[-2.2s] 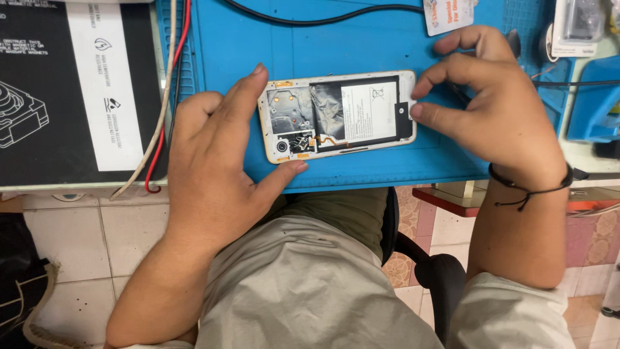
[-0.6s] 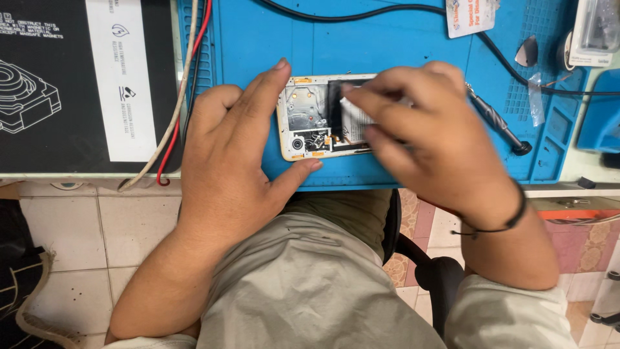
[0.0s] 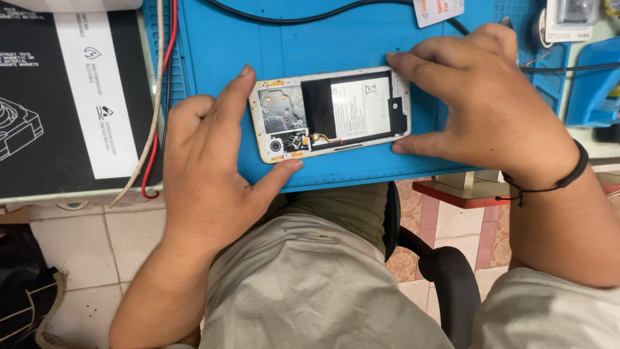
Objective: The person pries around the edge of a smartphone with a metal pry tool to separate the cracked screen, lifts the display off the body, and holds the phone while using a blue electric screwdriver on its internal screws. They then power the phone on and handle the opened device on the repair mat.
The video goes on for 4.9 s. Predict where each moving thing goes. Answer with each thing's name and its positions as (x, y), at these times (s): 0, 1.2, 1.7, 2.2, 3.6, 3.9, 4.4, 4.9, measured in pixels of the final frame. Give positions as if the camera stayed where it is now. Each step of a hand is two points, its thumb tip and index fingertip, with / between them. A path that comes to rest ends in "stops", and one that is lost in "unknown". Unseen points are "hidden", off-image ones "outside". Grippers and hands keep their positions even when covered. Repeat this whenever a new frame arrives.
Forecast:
smartphone with cracked screen: (330, 114) (336, 119) (335, 118) (336, 118) (312, 22) (255, 22) (297, 55) (296, 55)
left hand: (295, 165)/(247, 74) (296, 161)/(252, 77) (297, 162)/(254, 78) (297, 161)/(254, 80) (358, 91)/(347, 44) (292, 72)/(264, 3) (329, 116)/(285, 8) (333, 115)/(285, 1)
right hand: (407, 151)/(396, 64) (401, 161)/(402, 114) (405, 158)/(389, 118) (403, 141)/(408, 124) (469, 43)/(424, 54) (369, 158)/(359, 133) (362, 178)/(359, 155) (358, 175)/(357, 157)

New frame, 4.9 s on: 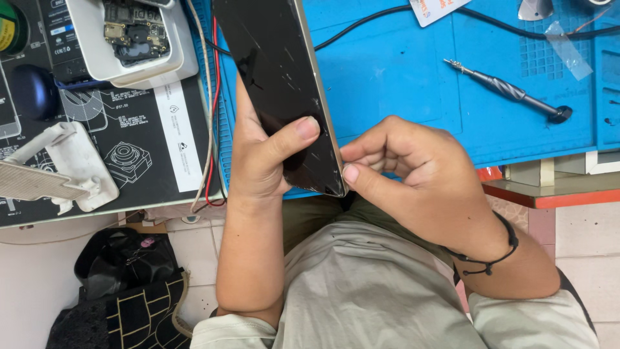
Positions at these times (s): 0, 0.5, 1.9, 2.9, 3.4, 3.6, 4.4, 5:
smartphone with cracked screen: (279, 85) (284, 86) (295, 75) (305, 100) (313, 104) (306, 97) (282, 77) (282, 79)
left hand: (310, 126)/(275, 46) (314, 121)/(277, 46) (340, 105)/(293, 55) (339, 124)/(301, 64) (343, 123)/(314, 66) (340, 120)/(304, 58) (324, 110)/(281, 54) (325, 106)/(279, 48)
right hand: (350, 175)/(350, 159) (345, 164)/(345, 152) (382, 135)/(380, 117) outside unknown

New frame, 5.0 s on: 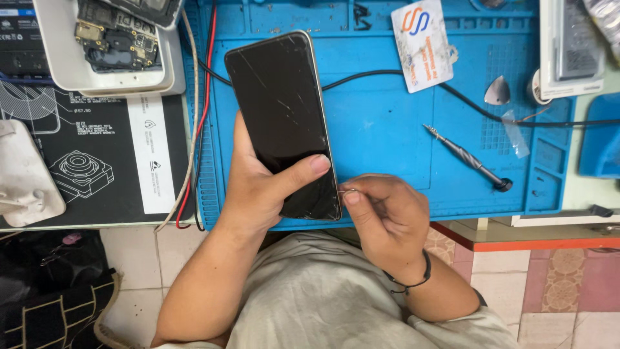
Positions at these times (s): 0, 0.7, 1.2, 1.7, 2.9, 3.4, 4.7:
smartphone with cracked screen: (285, 126) (294, 144) (301, 146) (287, 128) (305, 125) (299, 121) (274, 128)
SIM tray with white SIM card: hidden hidden hidden hidden (355, 189) (365, 183) (359, 49)
left hand: (326, 162)/(283, 93) (327, 168)/(294, 108) (331, 169)/(300, 112) (328, 166)/(285, 106) (337, 161)/(298, 103) (333, 148)/(296, 98) (306, 157)/(272, 101)

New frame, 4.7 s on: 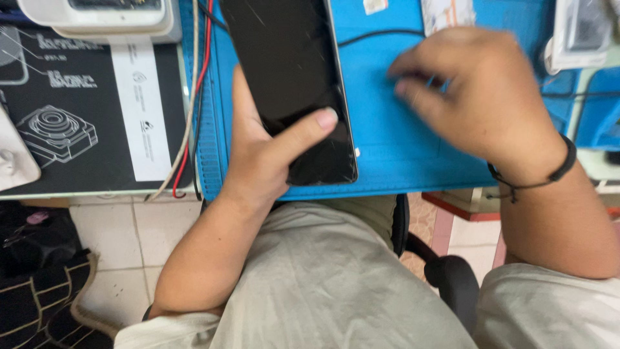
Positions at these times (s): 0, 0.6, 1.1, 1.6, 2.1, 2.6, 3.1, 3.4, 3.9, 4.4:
small SIM tray end cap: (356, 152) (382, 64) outside outside outside outside hidden hidden hidden hidden
left hand: (326, 116)/(287, 53) (321, 118)/(283, 66) (328, 122)/(284, 48) (330, 120)/(289, 56) (331, 120)/(290, 56) (330, 120)/(291, 59) (329, 119)/(289, 50) (329, 119)/(289, 50) (331, 119)/(291, 54) (337, 125)/(294, 64)
right hand: (399, 90)/(393, 74) (369, 165)/(360, 156) outside outside outside outside outside (391, 27)/(367, 4) (396, 20)/(374, 8) (370, 171)/(363, 147)

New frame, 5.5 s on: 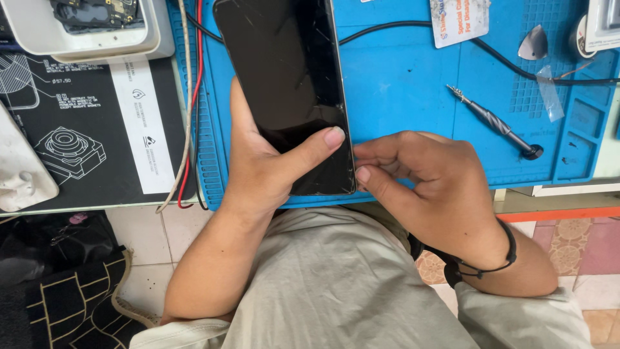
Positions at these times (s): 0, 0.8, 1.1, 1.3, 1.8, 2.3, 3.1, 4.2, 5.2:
smartphone with cracked screen: (289, 89) (301, 96) (300, 94) (313, 96) (323, 105) (328, 103) (350, 110) (381, 94) (360, 143)
left hand: (337, 135)/(286, 69) (343, 146)/(295, 73) (345, 146)/(297, 73) (349, 151)/(305, 79) (352, 164)/(316, 81) (358, 161)/(323, 82) (363, 179)/(336, 83) (389, 158)/(377, 15) (356, 185)/(436, 107)
right hand: (362, 172)/(363, 152) (362, 178)/(364, 156) (362, 173)/(364, 157) (366, 175)/(364, 128) (371, 186)/(369, 121) (372, 151)/(371, 114) (417, 123)/(433, 16) (440, 134)/(469, 95) (441, 167)/(443, 119)

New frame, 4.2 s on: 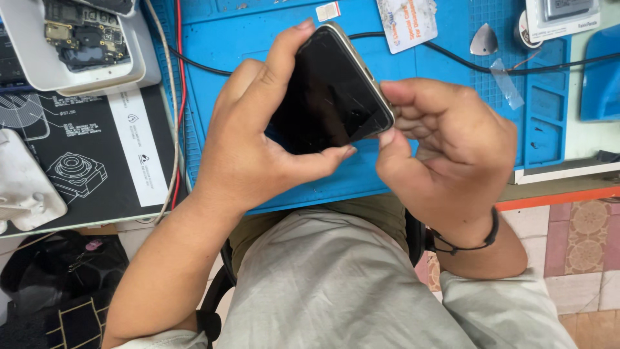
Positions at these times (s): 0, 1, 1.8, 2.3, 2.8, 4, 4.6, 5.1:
smartphone with cracked screen: (325, 95) (320, 141) (274, 102) (280, 100) (301, 100) (330, 94) (346, 98) (352, 100)
left hand: (345, 152)/(300, 31) (324, 180)/(372, 102) (318, 130)/(273, 93) (335, 134)/(277, 87) (364, 164)/(267, 62) (350, 137)/(290, 25) (359, 171)/(293, 31) (361, 171)/(305, 26)
right hand: (383, 126)/(399, 89) (399, 157)/(391, 114) (352, 182)/(370, 144) (365, 177)/(366, 154) (365, 191)/(364, 170) (353, 153)/(365, 133) (378, 131)/(387, 113) (386, 125)/(395, 111)

